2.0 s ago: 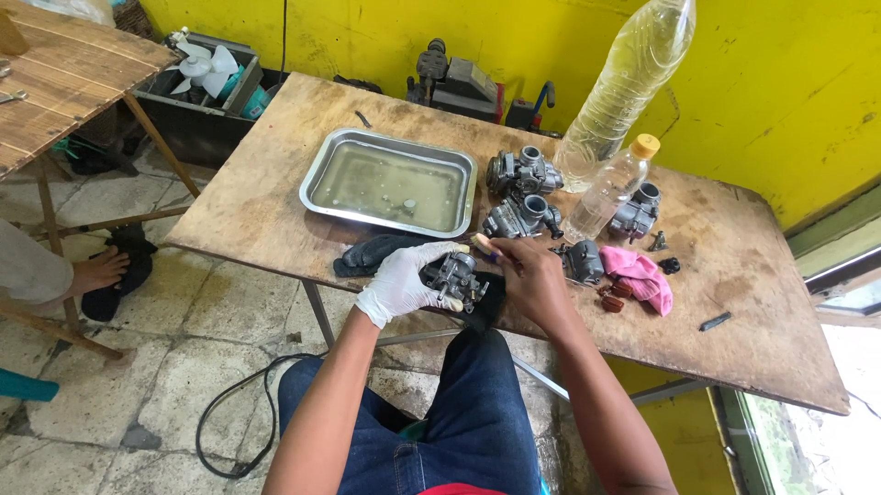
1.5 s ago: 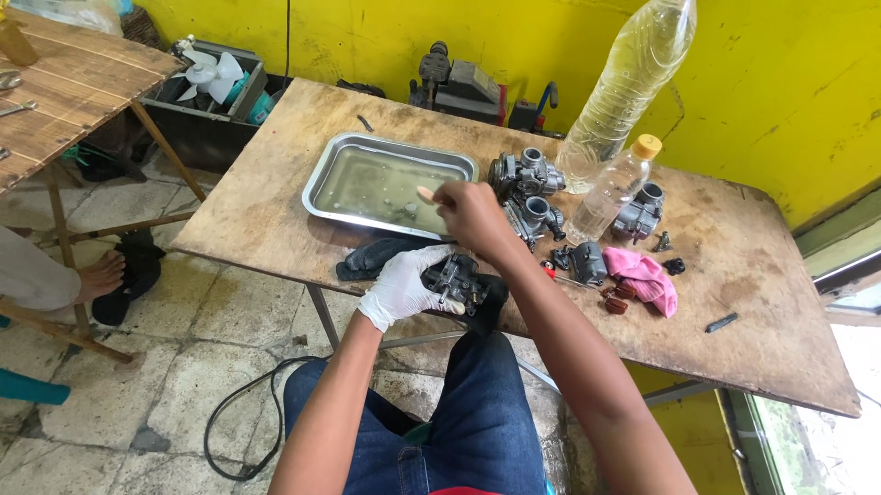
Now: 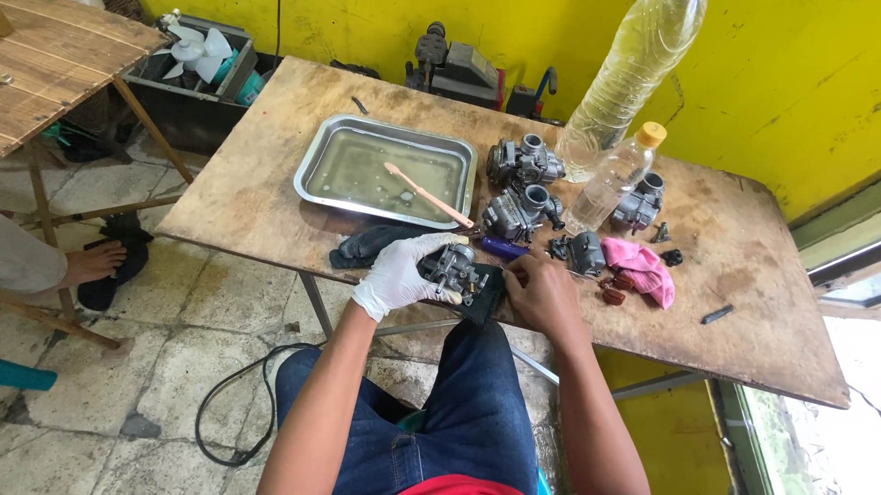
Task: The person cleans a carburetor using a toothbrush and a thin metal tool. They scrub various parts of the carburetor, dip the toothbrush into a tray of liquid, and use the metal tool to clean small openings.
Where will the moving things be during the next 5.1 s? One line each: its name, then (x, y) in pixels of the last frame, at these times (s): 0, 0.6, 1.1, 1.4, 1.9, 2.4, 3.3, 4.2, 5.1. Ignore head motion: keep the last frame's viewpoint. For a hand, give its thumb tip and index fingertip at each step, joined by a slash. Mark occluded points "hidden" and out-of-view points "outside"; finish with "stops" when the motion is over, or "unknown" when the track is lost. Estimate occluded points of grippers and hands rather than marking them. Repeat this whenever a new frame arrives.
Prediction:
thin metal tool: (504, 268) (526, 280) (523, 280) (527, 277) (495, 271) (483, 285) (492, 276) stops
right hand: (500, 278)/(505, 275) (528, 273)/(523, 261) (528, 299)/(518, 248) (517, 292)/(514, 246) (473, 271)/(476, 262) (454, 270)/(455, 268) (462, 261)/(458, 265) stops

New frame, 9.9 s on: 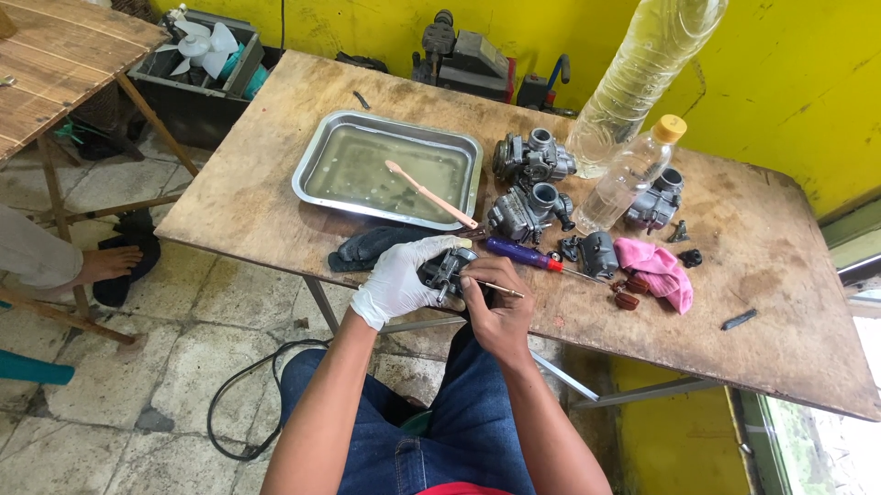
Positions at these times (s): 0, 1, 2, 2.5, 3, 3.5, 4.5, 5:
right hand: (462, 275)/(460, 275) (462, 276)/(461, 275) (460, 273)/(456, 270) (450, 277)/(448, 277) (456, 279)/(452, 285) (463, 281)/(459, 279) (505, 278)/(523, 281) (489, 238)/(492, 232)

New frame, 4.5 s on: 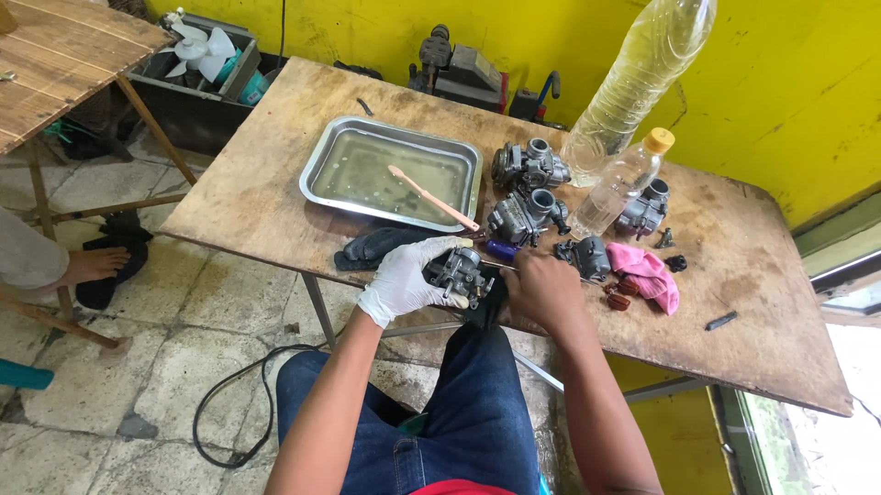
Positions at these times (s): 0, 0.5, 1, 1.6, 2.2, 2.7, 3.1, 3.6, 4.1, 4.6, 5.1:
pink toothbrush: (434, 199) (435, 198) (439, 172) (485, 282) (492, 285) (519, 287) (526, 290) (521, 297) (539, 290) (546, 295) (529, 242)
right hand: (503, 280)/(520, 284) (489, 241)/(492, 236) (454, 195)/(443, 180) (518, 308)/(503, 298) (526, 318)/(513, 310) (549, 318)/(537, 311) (560, 315)/(545, 308) (556, 318)/(544, 316) (568, 318)/(556, 313) (573, 322)/(560, 316) (558, 280)/(538, 257)

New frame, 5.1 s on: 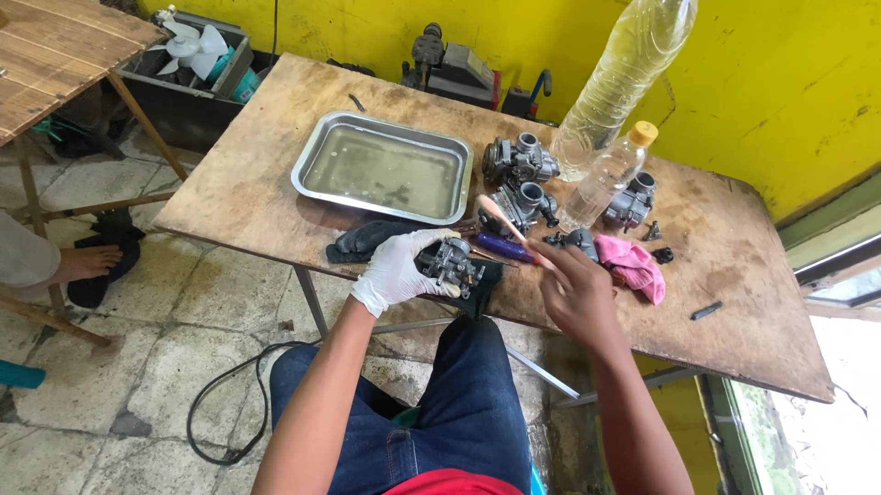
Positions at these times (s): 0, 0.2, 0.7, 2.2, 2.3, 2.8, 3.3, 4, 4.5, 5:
pink toothbrush: (518, 234) (481, 210) (464, 218) (451, 213) stops
thin metal tool: (496, 260) (496, 260) (496, 260) (496, 260) (496, 260) (516, 249) (511, 241) (514, 252) (520, 256) (520, 257)
right hand: (547, 272)/(528, 249) (510, 239)/(495, 212) (482, 233)/(478, 212) (520, 288)/(518, 285) (518, 285)/(516, 283) (530, 295)/(530, 287) (507, 265)/(510, 260) (496, 270)/(499, 264) stops

